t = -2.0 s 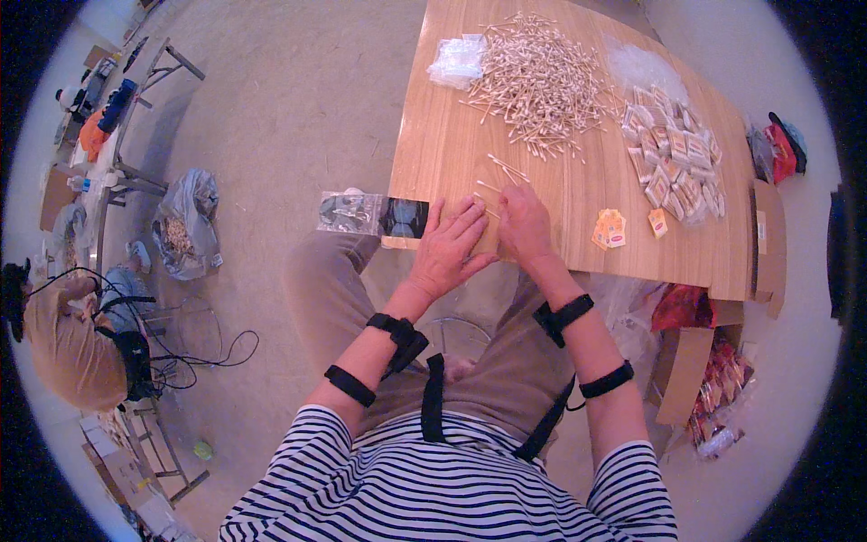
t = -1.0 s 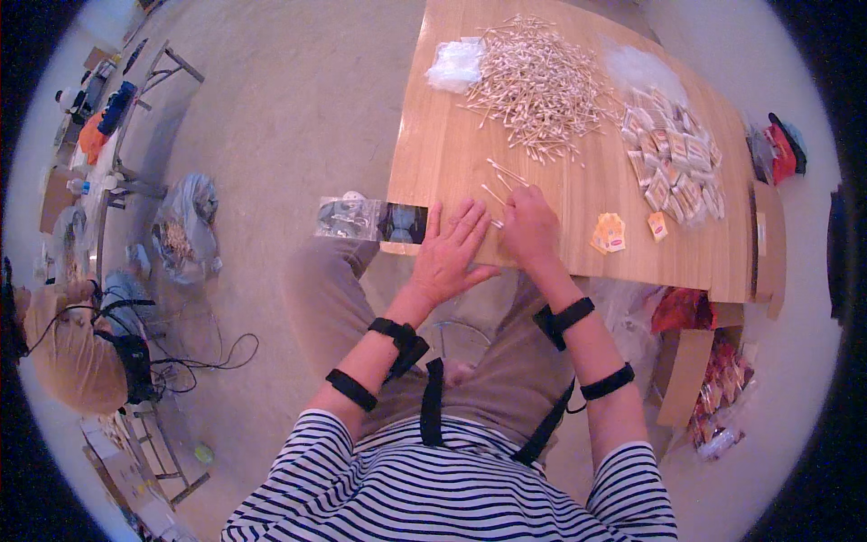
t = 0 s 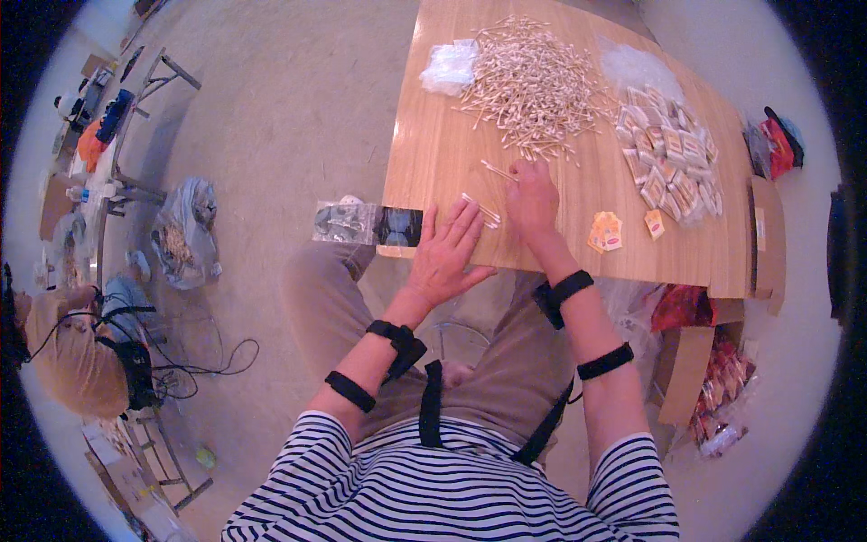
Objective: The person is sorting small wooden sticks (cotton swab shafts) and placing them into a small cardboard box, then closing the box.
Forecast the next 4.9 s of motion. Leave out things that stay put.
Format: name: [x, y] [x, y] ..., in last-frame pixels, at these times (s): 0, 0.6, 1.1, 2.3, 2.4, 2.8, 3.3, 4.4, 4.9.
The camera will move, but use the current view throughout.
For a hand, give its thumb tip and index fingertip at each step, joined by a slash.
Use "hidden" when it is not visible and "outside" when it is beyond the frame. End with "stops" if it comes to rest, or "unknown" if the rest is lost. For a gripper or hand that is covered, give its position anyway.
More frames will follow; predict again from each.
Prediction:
left hand: [494, 272]/[481, 214] [496, 273]/[482, 212] [494, 255]/[470, 187] [496, 274]/[484, 201] stops
right hand: [516, 176]/[516, 173] [515, 205]/[516, 204] [513, 211]/[513, 211] [530, 158]/[531, 154] [535, 151]/[537, 150] [554, 119]/[554, 121] [521, 176]/[523, 168] [549, 193]/[546, 185] [548, 192]/[540, 181]

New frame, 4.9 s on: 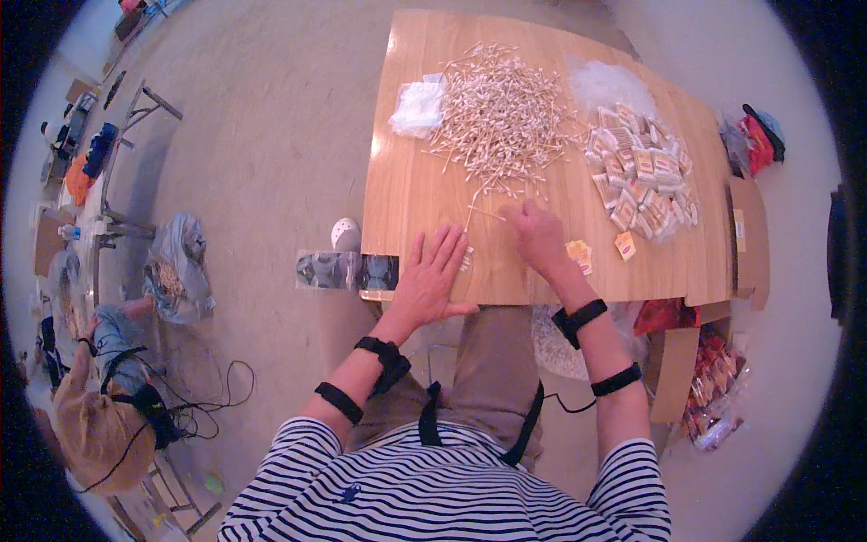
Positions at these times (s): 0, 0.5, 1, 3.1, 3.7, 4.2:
left hand: [478, 312]/[462, 237] [478, 312]/[462, 237] [478, 313]/[461, 237] [446, 324]/[442, 256] [450, 316]/[448, 246] [448, 318]/[454, 243]
right hand: [518, 223]/[511, 213] [475, 223]/[480, 219] [491, 226]/[494, 220] [453, 314]/[470, 242] [455, 307]/[470, 239] [460, 306]/[468, 242]

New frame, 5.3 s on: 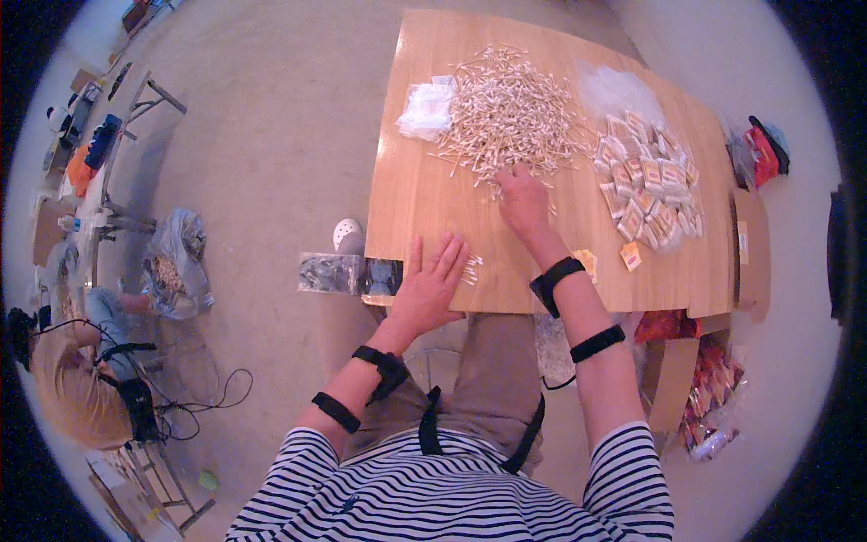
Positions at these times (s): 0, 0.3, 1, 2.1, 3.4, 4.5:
right hand: [509, 188]/[503, 179] [516, 175]/[515, 172] [500, 230]/[500, 220] [487, 200]/[491, 198] [523, 204]/[520, 193] [483, 236]/[484, 235]

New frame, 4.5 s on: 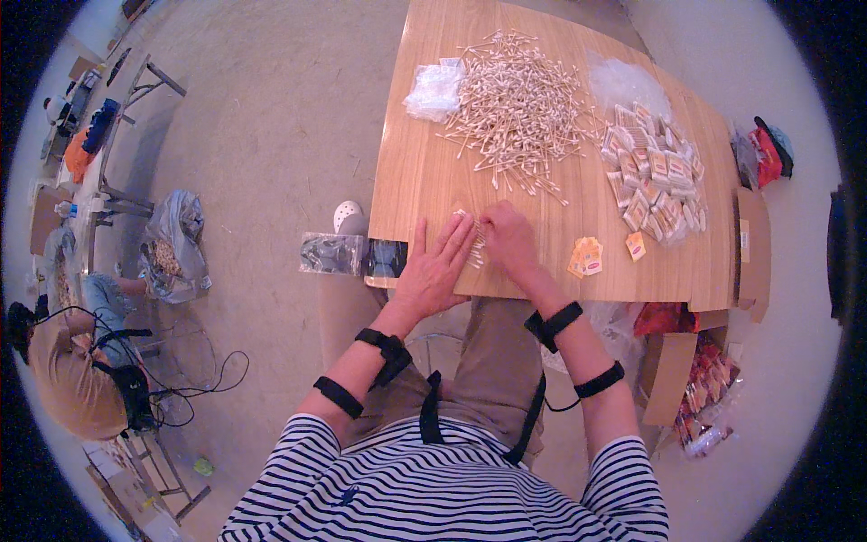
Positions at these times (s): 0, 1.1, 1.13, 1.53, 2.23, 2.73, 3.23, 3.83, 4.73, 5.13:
right hand: [488, 220]/[489, 218] [496, 223]/[494, 221] [494, 223]/[492, 221] [494, 227]/[491, 220] [531, 190]/[532, 176] [482, 199]/[479, 187] [520, 214]/[539, 193] [479, 297]/[490, 230] [464, 275]/[473, 226] [464, 265]/[469, 223]

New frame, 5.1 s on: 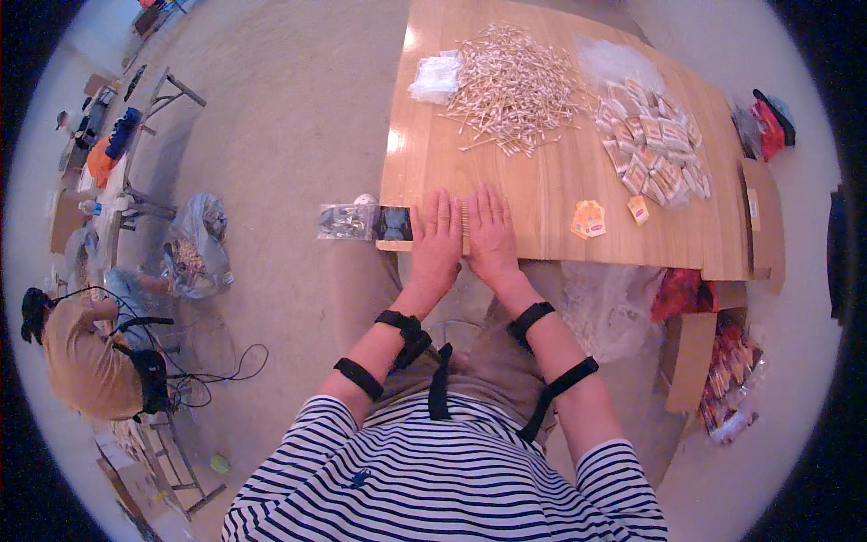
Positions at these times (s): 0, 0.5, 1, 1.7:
left hand: [451, 240]/[455, 202] [453, 236]/[453, 204] [442, 254]/[438, 211] [444, 273]/[437, 232]
right hand: [473, 237]/[474, 194] [474, 230]/[475, 199] [461, 253]/[467, 202] [460, 254]/[466, 200]

